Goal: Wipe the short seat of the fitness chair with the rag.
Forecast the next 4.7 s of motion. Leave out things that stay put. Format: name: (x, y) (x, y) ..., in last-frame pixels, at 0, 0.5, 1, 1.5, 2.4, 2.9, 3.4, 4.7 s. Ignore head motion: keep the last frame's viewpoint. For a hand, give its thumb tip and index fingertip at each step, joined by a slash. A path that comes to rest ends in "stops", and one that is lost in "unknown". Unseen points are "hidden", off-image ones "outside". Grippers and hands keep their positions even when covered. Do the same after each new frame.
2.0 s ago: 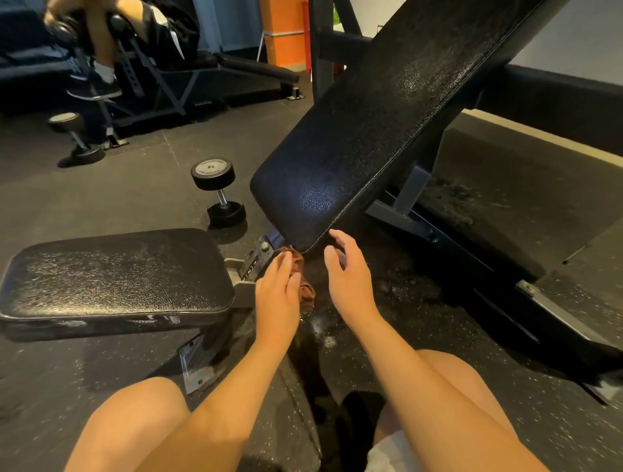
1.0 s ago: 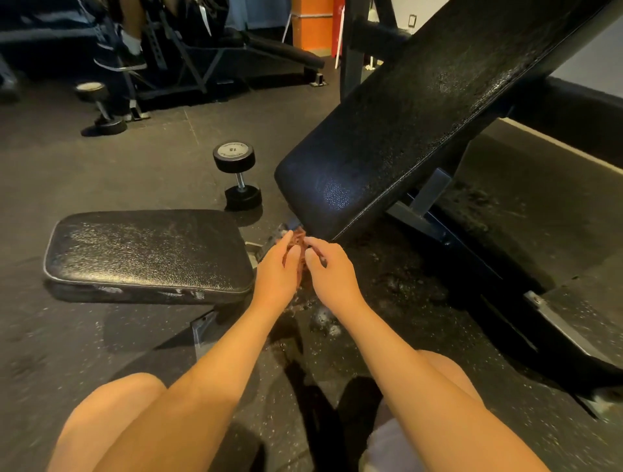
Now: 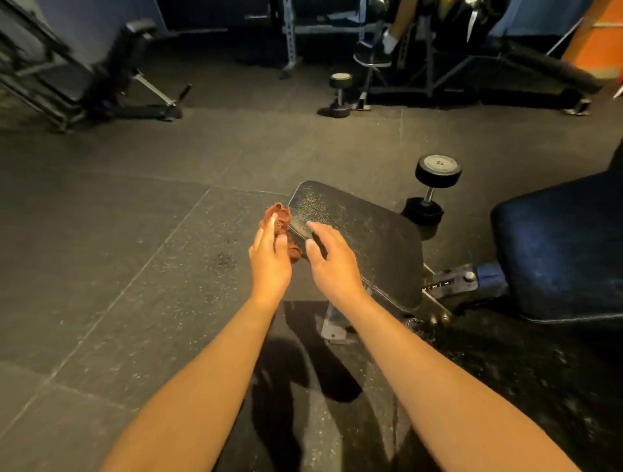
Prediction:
reddish-brown rag: (282, 228) (282, 215) (290, 206) (287, 203) (299, 232) (310, 246) (310, 255) (299, 244)
left hand: (275, 240)/(275, 218) (271, 217)/(284, 206) (280, 202)/(290, 200) (278, 204)/(290, 197) (295, 232)/(296, 212) (304, 252)/(301, 231) (305, 264)/(300, 242) (294, 250)/(286, 231)
right hand: (312, 240)/(309, 223) (297, 218)/(295, 206) (301, 195)/(300, 189) (302, 197)/(297, 190) (327, 248)/(322, 235) (347, 265)/(343, 250) (343, 268)/(343, 251) (338, 266)/(337, 250)

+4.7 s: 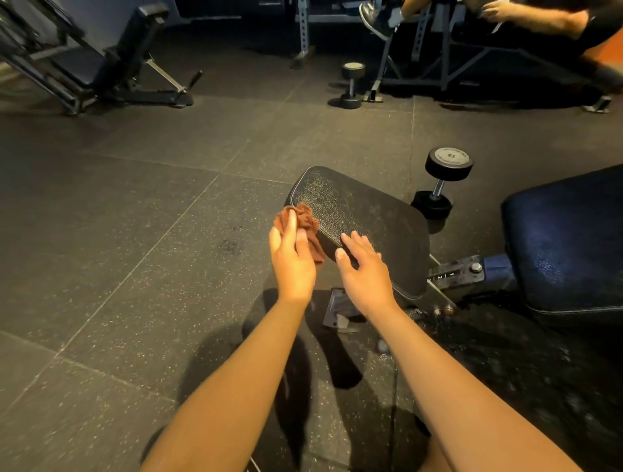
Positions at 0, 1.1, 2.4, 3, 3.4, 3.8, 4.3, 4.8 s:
reddish-brown rag: (304, 227) (326, 236) (352, 248) (368, 257) (359, 254) (364, 265) (373, 278) (359, 268)
left hand: (298, 233)/(290, 214) (328, 244)/(311, 230) (338, 264)/(338, 243) (361, 271)/(365, 250) (344, 266)/(351, 244) (351, 277)/(356, 256) (361, 290)/(366, 267) (354, 277)/(354, 254)
right hand: (342, 249)/(341, 234) (350, 252)/(349, 233) (392, 277)/(392, 261) (388, 278)/(390, 261) (385, 276)/(389, 257) (385, 281)/(388, 262) (388, 287)/(388, 267) (392, 280)/(394, 262)

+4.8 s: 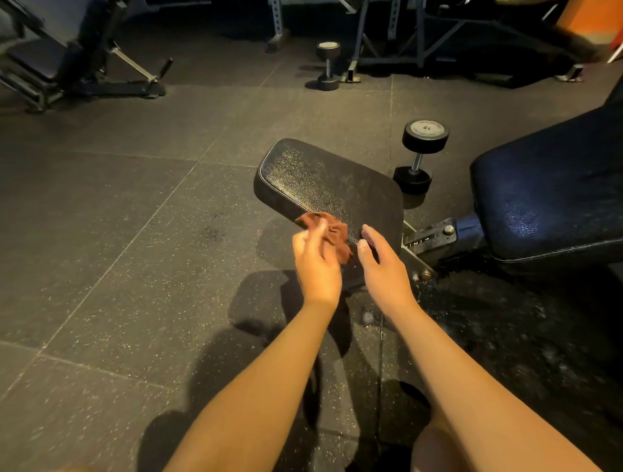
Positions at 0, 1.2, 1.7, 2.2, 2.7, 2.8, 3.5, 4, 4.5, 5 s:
reddish-brown rag: (331, 234) (359, 258) (353, 253) (325, 244) (364, 256) (368, 260) (344, 239) (332, 229) (339, 238) (336, 240)
left hand: (326, 243)/(325, 221) (368, 271)/(366, 257) (351, 274)/(352, 252) (304, 256)/(305, 236) (331, 257)/(330, 239) (331, 258)/(330, 239) (327, 253)/(321, 235) (316, 254)/(311, 240) (338, 252)/(338, 235) (327, 252)/(330, 242)
right hand: (362, 241)/(365, 225) (374, 242)/(364, 230) (368, 255)/(367, 232) (329, 255)/(319, 229) (370, 283)/(358, 261) (371, 284)/(359, 260) (346, 257)/(336, 241) (333, 248)/(323, 229) (341, 253)/(331, 228) (355, 235)/(353, 218)

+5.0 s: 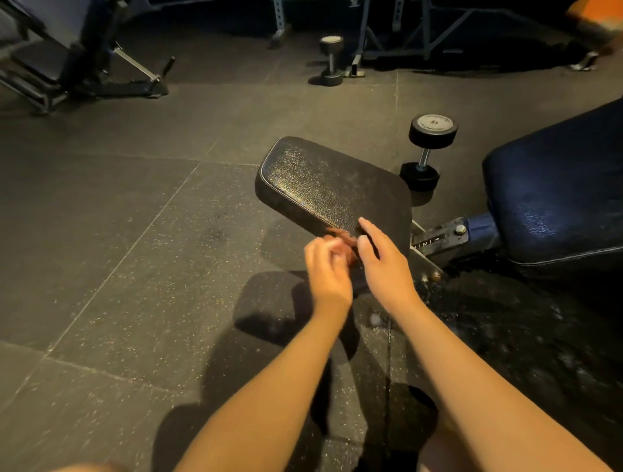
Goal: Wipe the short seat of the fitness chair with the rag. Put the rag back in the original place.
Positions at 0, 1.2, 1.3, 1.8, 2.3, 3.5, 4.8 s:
reddish-brown rag: (343, 243) (384, 284) (383, 290) (384, 257) (378, 244) outside outside
left hand: (333, 255)/(336, 245) (376, 283)/(375, 270) (370, 287)/(377, 279) (368, 267)/(369, 247) (322, 236)/(326, 216) outside outside
right hand: (362, 238)/(360, 220) (386, 291)/(391, 264) (380, 296)/(379, 272) (391, 260)/(386, 242) (382, 244)/(379, 229) outside outside

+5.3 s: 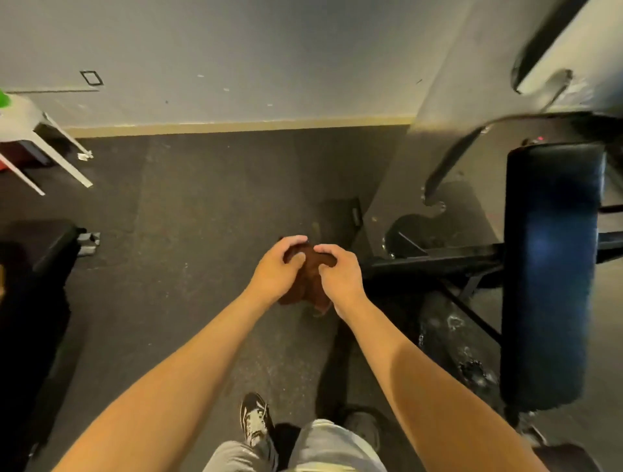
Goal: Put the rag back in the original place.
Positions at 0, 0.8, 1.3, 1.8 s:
reddish-brown rag: (308, 275) (195, 78) (92, 20) (4, 15)
left hand: (299, 257)/(309, 241) (191, 81)/(189, 70) (81, 12)/(83, 17) outside
right hand: (323, 264)/(312, 246) (200, 73)/(199, 63) (98, 16)/(98, 17) (2, 6)/outside

